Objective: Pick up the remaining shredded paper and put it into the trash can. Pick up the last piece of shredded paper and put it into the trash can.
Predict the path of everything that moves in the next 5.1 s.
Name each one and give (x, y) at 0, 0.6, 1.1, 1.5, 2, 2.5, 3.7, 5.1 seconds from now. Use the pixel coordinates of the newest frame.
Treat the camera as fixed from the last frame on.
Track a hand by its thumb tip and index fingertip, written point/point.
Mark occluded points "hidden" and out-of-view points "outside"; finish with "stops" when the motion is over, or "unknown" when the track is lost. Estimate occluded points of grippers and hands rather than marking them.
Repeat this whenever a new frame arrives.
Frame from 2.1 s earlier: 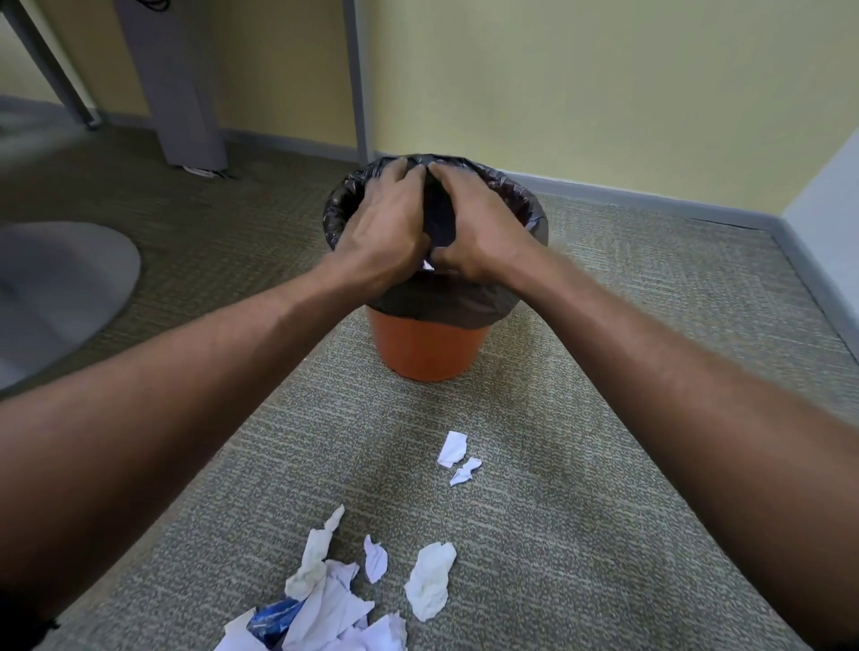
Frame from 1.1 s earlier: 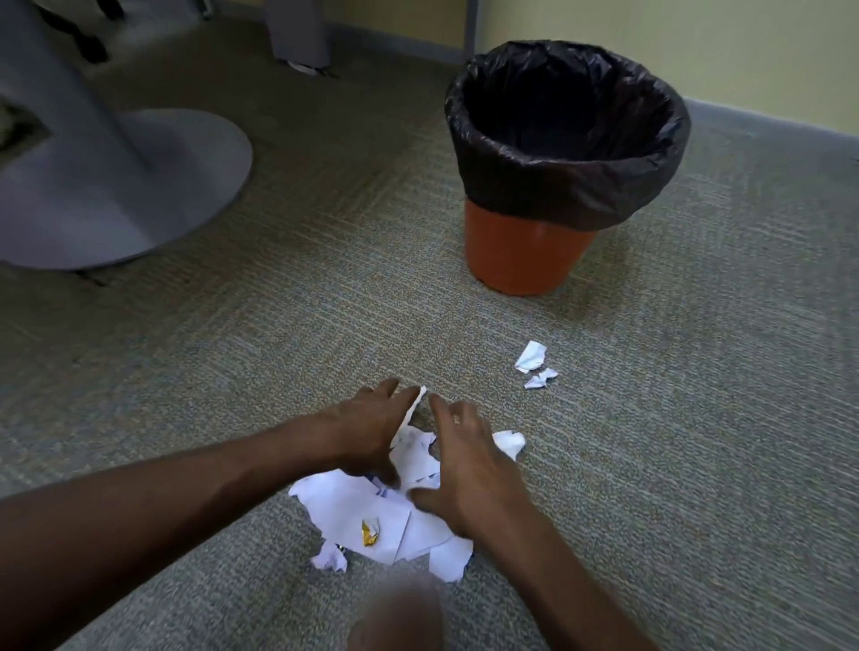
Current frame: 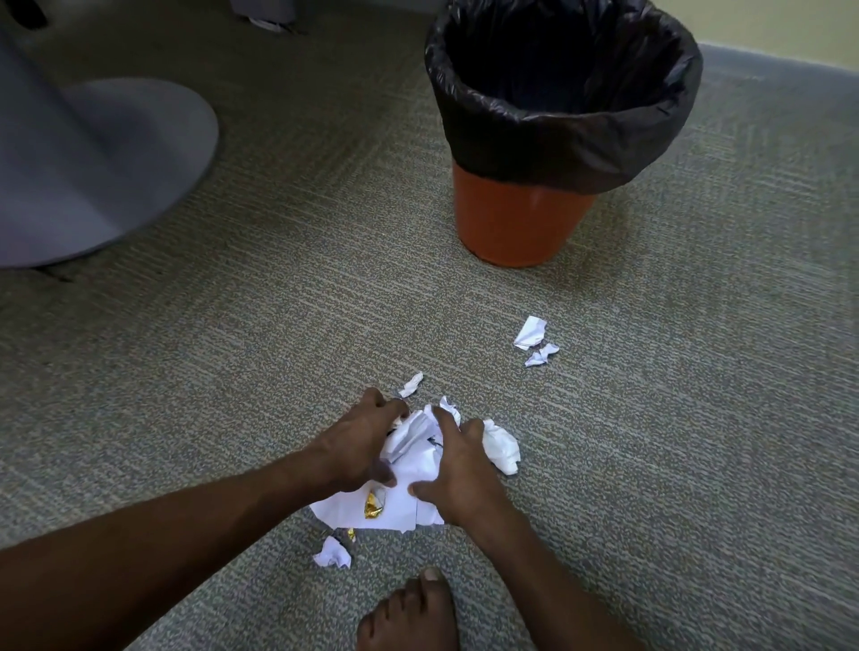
large bunch of torn paper with wrappers: (400, 477) (416, 444) (440, 351) (516, 115) outside (590, 71) hidden hidden
left hand: (394, 484)/(407, 411) (414, 439)/(422, 408) (442, 344)/(456, 311) (517, 121)/(532, 61) outside (550, 111)/(568, 55) (338, 444)/(326, 387) (409, 440)/(387, 331)
right hand: (410, 490)/(432, 405) (429, 444)/(429, 413) (463, 354)/(465, 343) (548, 141)/(551, 105) outside (612, 96)/(629, 58) (378, 469)/(398, 397) (499, 335)/(528, 309)

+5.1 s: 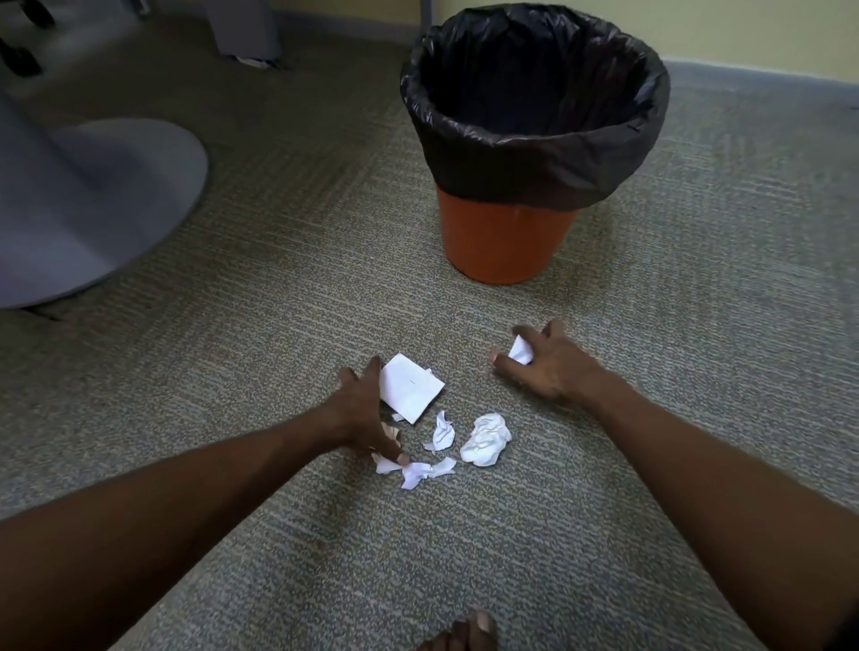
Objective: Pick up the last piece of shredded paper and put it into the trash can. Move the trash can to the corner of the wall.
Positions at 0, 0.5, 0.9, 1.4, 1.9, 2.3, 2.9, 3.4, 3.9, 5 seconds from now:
orange trash can with black liner: (526, 145) (526, 145) (526, 145) (526, 145) (526, 145) (526, 145) (526, 145) (526, 145) (526, 145) (523, 102)
small bunch of white paper scraps: (432, 423) (427, 438) (416, 448) (406, 439) (405, 371) (458, 168) (571, 24) (539, 131) hidden hidden
left hand: (403, 466)/(377, 355) (389, 496)/(419, 381) (395, 497)/(413, 400) (402, 474)/(409, 425) (395, 397)/(397, 336) (444, 208)/(450, 98) (554, 70)/(545, 56) (541, 78)/(518, 58) outside (434, 33)/(402, 47)
right hand: (489, 354)/(518, 326) (422, 493)/(471, 387) (422, 496)/(438, 403) (404, 468)/(404, 426) (404, 394)/(409, 335) (467, 197)/(482, 112) (541, 70)/(555, 68) (570, 92)/(585, 43) (581, 5)/outside (648, 26)/(681, 15)

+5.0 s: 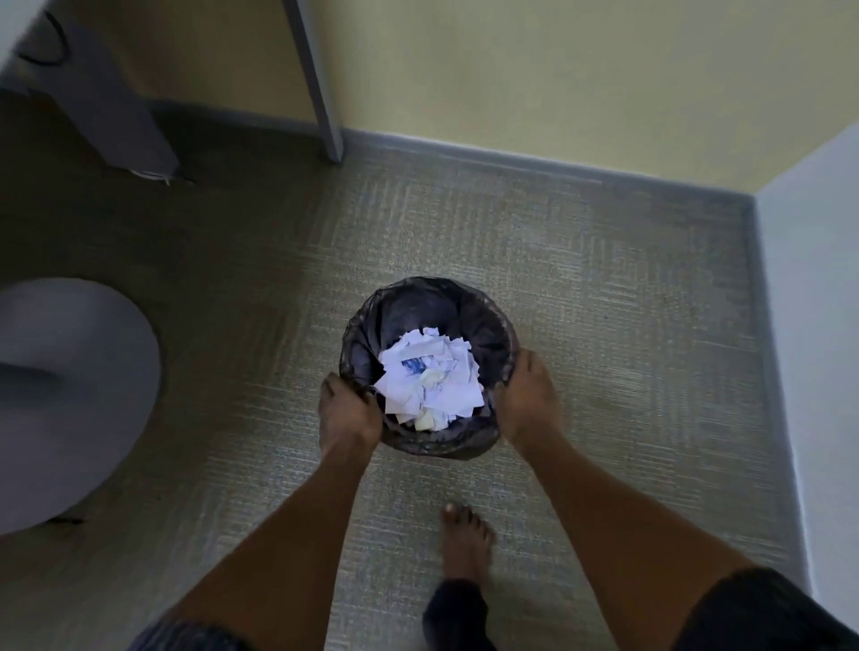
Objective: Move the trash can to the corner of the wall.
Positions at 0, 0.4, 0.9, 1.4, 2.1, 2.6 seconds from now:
orange trash can with black liner: (429, 366) (429, 367) (523, 321) (752, 204) (769, 188) (758, 210)
left hand: (365, 395)/(341, 385) (365, 391)/(361, 388) (465, 310)/(466, 305) (699, 157)/(700, 161) (734, 146)/(725, 150) (736, 160)/(733, 160)
right hand: (499, 383)/(521, 353) (520, 359)/(514, 359) (640, 327)/(631, 325) outside outside (836, 237)/(834, 245)

